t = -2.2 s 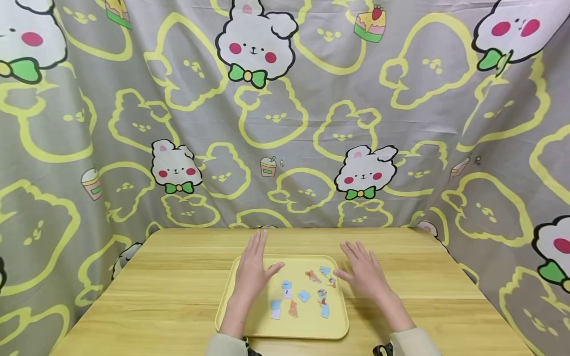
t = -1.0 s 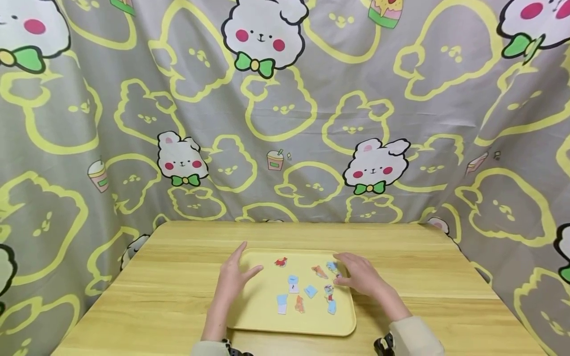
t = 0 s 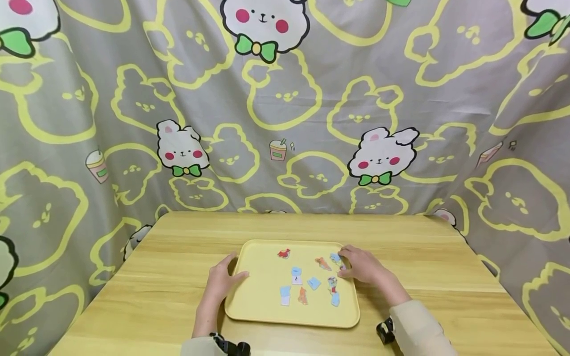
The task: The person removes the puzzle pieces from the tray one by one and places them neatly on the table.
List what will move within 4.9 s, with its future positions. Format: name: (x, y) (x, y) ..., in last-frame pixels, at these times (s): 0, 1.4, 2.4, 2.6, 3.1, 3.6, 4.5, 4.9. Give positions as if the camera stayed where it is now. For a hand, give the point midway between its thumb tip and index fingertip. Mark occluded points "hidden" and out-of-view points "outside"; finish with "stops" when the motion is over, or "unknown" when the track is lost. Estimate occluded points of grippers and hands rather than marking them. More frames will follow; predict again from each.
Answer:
blue and yellow puzzle piece: (338, 261) (335, 258) (342, 251) (346, 251) (355, 252) (366, 253) (365, 260) (365, 264)
right hand: (339, 267) (337, 262) (343, 256) (347, 256) (356, 257) (367, 257) (366, 266) (367, 269)

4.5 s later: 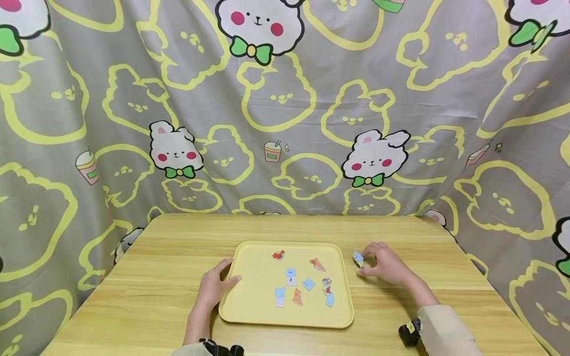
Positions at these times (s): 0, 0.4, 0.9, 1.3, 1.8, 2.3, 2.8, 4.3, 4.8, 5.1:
blue and red patterned puzzle piece: (329, 292) (329, 292) (329, 292) (329, 292) (329, 292) (329, 292) (328, 291) (330, 269) (338, 266) (345, 265)
right hand: (360, 266) (361, 269) (361, 269) (357, 265) (340, 278) (329, 292) (328, 296) (330, 272) (338, 269) (345, 268)

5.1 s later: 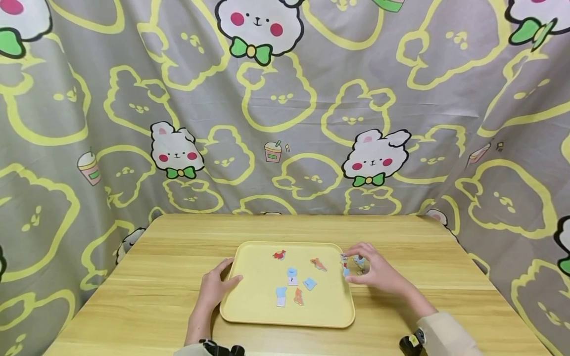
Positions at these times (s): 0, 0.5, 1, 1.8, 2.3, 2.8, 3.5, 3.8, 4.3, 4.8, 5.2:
blue and red patterned puzzle piece: (346, 265) (356, 266) (368, 266) (378, 267) stops
right hand: (345, 268) (357, 267) (369, 268) (378, 270) (379, 272) (380, 272) (367, 266) (357, 264) (338, 263) (323, 264) (318, 267)

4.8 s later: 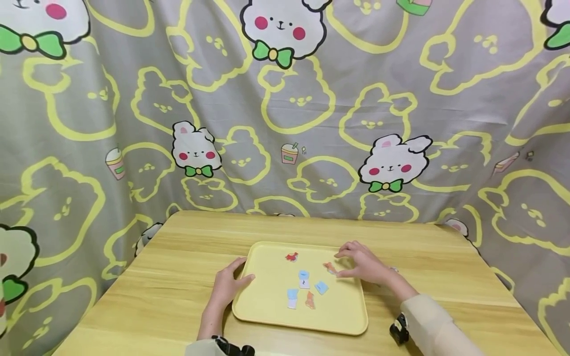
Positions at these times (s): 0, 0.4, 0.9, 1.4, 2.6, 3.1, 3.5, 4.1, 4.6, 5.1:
tapered orange puzzle piece: (330, 268) (330, 268) (329, 268) (328, 264) (342, 259) (357, 260) (377, 263) (397, 264) (410, 270) (409, 277)
right hand: (337, 269) (331, 271) (330, 273) (328, 268) (342, 262) (358, 263) (377, 265) (397, 269) (411, 275) (410, 283)

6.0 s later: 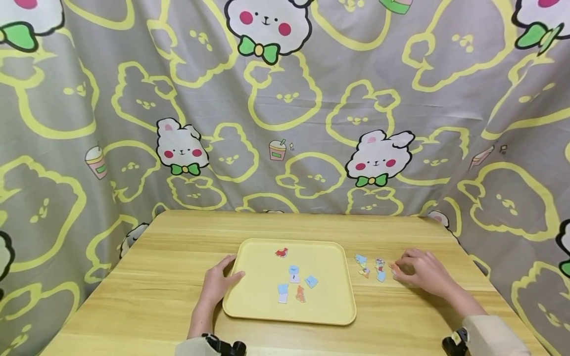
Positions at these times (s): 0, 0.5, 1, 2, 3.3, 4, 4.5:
right hand: (397, 273) (394, 268) (375, 267) (323, 277) (311, 287) (310, 282) (311, 273)

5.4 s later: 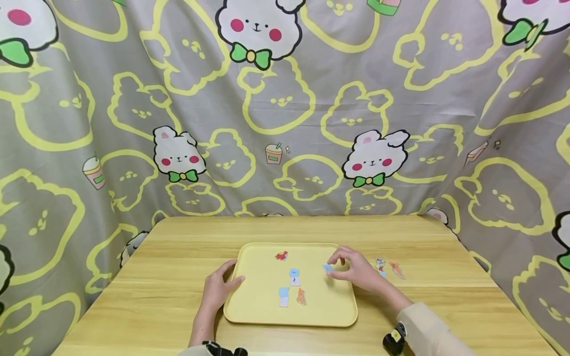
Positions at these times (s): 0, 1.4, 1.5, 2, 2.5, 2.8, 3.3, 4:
small light blue puzzle piece: (328, 268) (373, 265) (377, 264) (393, 266) (407, 268) (411, 269) stops
right hand: (328, 272) (373, 269) (377, 268) (395, 270) (410, 272) (413, 272) stops

